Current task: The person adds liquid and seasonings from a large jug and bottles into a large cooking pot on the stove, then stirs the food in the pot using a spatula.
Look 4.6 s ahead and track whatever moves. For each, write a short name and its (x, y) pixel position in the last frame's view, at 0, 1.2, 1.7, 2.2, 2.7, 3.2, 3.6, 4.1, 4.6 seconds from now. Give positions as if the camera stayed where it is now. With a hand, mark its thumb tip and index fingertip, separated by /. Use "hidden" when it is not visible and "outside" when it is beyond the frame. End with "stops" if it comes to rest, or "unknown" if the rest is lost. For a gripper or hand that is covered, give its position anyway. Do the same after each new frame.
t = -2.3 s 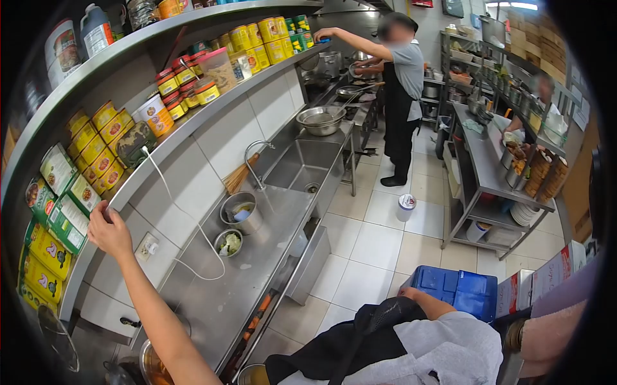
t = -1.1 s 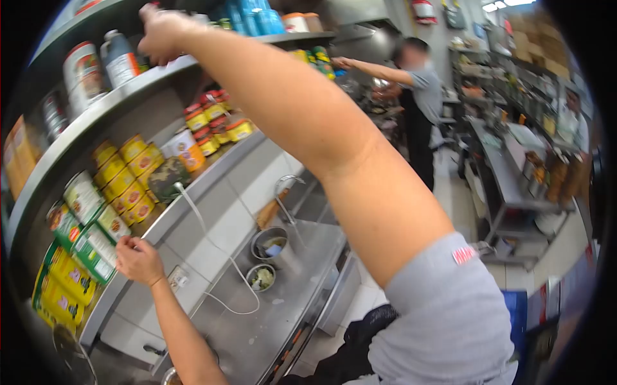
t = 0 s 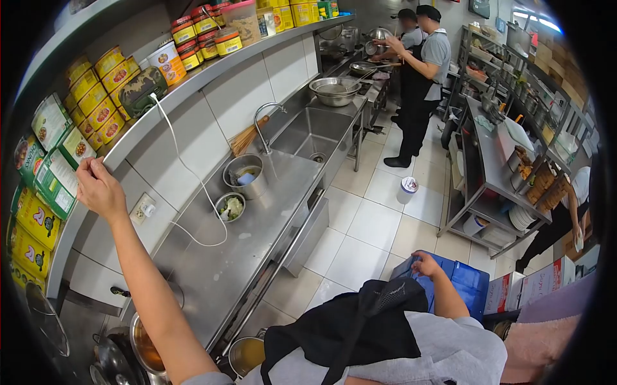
left hand: (93, 160)/(92, 159) (98, 158)/(97, 160) (106, 178)/(104, 170) (219, 307)/(217, 296) outside outside unknown
right hand: (416, 264)/(413, 254) (428, 290)/(423, 283) (391, 264)/(385, 249) (385, 261)/(378, 249) (382, 252)/(377, 233) (293, 245)/outside unknown

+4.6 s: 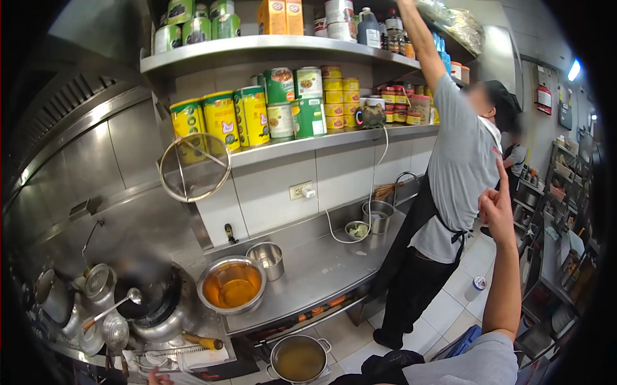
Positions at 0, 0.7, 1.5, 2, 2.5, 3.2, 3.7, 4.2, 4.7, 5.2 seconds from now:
large clear plastic jug with yellow handle: hidden hidden hidden hidden (447, 29) (453, 131) (366, 232) (196, 336) (102, 380) (86, 373)
yellow jug cap: hidden hidden hidden hidden hidden hidden hidden (188, 257) (92, 340) (82, 345)
left hand: (167, 378)/(156, 366) (170, 366)/(161, 356) (176, 349)/(163, 336) (153, 304)/(137, 276) (320, 124)/(298, 53) (454, 145)/(434, 128) (342, 296)/(337, 270) (205, 378)/(209, 358) outside unknown
right hand: (485, 199)/(498, 160) (469, 201)/(477, 162) (470, 186)/(478, 148) (469, 123)/(478, 89) (479, 9)/(507, 8) (476, 107)/(490, 98) (421, 121)/(418, 109) (188, 267)/(176, 243) (76, 333)/(73, 334) (71, 353)/(63, 345)

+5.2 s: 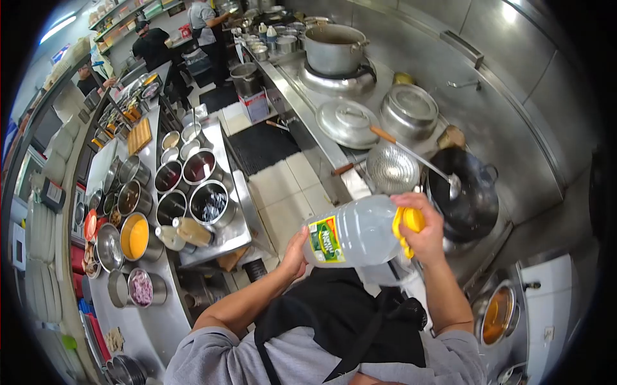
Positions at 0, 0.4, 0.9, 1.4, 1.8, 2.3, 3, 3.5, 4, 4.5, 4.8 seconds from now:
large clear plastic jug with yellow handle: (359, 232) (321, 153) (289, 96) (288, 81) (274, 55) (272, 53) (274, 53) (277, 54) (282, 55) (287, 65) (286, 65)
yellow jug cap: (413, 220) (347, 149) (302, 83) (290, 72) (278, 48) (272, 37) (274, 42) (276, 39) (308, 39) (365, 125) (379, 161)
left hand: (303, 227)/(317, 228) (284, 153)/(301, 158) (281, 105)/(294, 108) (283, 88)/(291, 92) (273, 63)/(272, 54) (276, 64)/(277, 50) (282, 60)/(279, 50) (284, 61)/(285, 53) stops
right hand: (395, 228)/(400, 205) (332, 138)/(328, 116) (283, 71)/(280, 62) (281, 60)/(280, 55) (275, 49)/(273, 44) (271, 44)/(279, 41) (273, 46)/(279, 44) (274, 46)/(273, 46) (308, 50)/(312, 44) (364, 143)/(372, 147) (376, 173)/(384, 182)

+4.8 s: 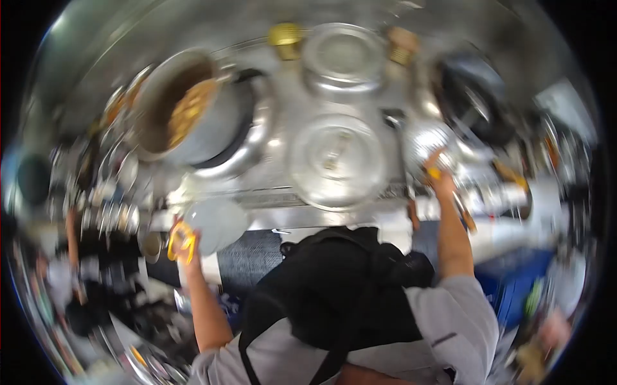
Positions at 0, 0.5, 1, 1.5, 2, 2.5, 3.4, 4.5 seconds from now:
large clear plastic jug with yellow handle: (210, 228) (191, 232) (151, 231) (156, 224) (161, 225) (168, 223) stops
long steel ladle with wooden handle: (458, 125) (455, 129) (416, 164) (276, 205) (231, 222) (243, 228) stops
left hand: (198, 230)/(178, 219) (189, 231)/(178, 225) (154, 224)/(144, 216) (164, 216)/(153, 205) (182, 213)/(170, 200) (194, 211)/(185, 198) (197, 207)/(194, 197) (198, 205)/(196, 196)
right hand: (429, 177)/(439, 173) (441, 136)/(432, 138) (370, 200)/(384, 185) (296, 257)/(296, 230) (254, 259)/(251, 230) (267, 261)/(262, 236) (275, 261)/(269, 237) (272, 257)/(265, 235)

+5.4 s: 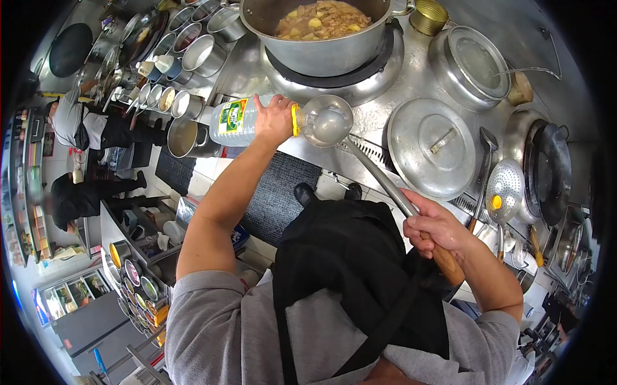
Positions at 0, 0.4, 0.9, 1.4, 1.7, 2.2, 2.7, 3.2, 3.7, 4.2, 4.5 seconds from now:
large clear plastic jug with yellow handle: (250, 121) (235, 117) (204, 122) (199, 125) (204, 125) stops
long steel ladle with wooden handle: (379, 173) (350, 158) (290, 84) outside outside outside outside outside outside (372, 36) (373, 54)
left hand: (293, 117)/(294, 104) (259, 110)/(245, 89) (208, 97)/(195, 93) (195, 98)/(185, 98) (202, 98)/(189, 97) (201, 98)/(188, 97) (199, 99)/(186, 98) (199, 100)/(186, 100) (204, 100)/(191, 98) (199, 103)/(187, 103) (199, 104)/(187, 103)
right hand: (409, 223)/(397, 191) (398, 221)/(382, 183) (364, 165)/(340, 119) (320, 24)/(318, 6) outside (388, 14)/outside outside (408, 9)/outside (383, 44)/outside (397, 130)/(400, 83) (396, 134)/(400, 92)

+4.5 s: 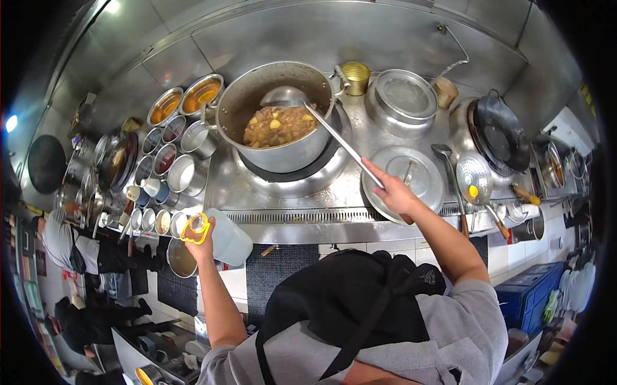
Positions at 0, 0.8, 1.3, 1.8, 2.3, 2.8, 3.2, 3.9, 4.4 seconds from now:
large clear plastic jug with yellow handle: (223, 238) (231, 239) (234, 239) (229, 237) (228, 234) (224, 237) (239, 239) (443, 196) (498, 166)
long steel ladle with wooden handle: (339, 140) (477, 182) (451, 123) (429, 125) (434, 135) (427, 156) (450, 155) (559, 206) (546, 202)
left hand: (213, 219)/(200, 220) (209, 218)/(194, 216) (210, 218)/(195, 218) (208, 221)/(196, 227) (210, 221)/(199, 227) (209, 233)/(198, 235) (220, 228)/(207, 230) (443, 165)/(430, 150) (499, 153)/(494, 138)
right hand: (376, 189)/(367, 158) (460, 228)/(463, 222) (441, 152)/(448, 137) (442, 142)/(438, 136) (448, 175)/(447, 153) (448, 216)/(449, 190) (464, 215)/(466, 190) (543, 245)/(553, 230) (539, 233)/(543, 223)

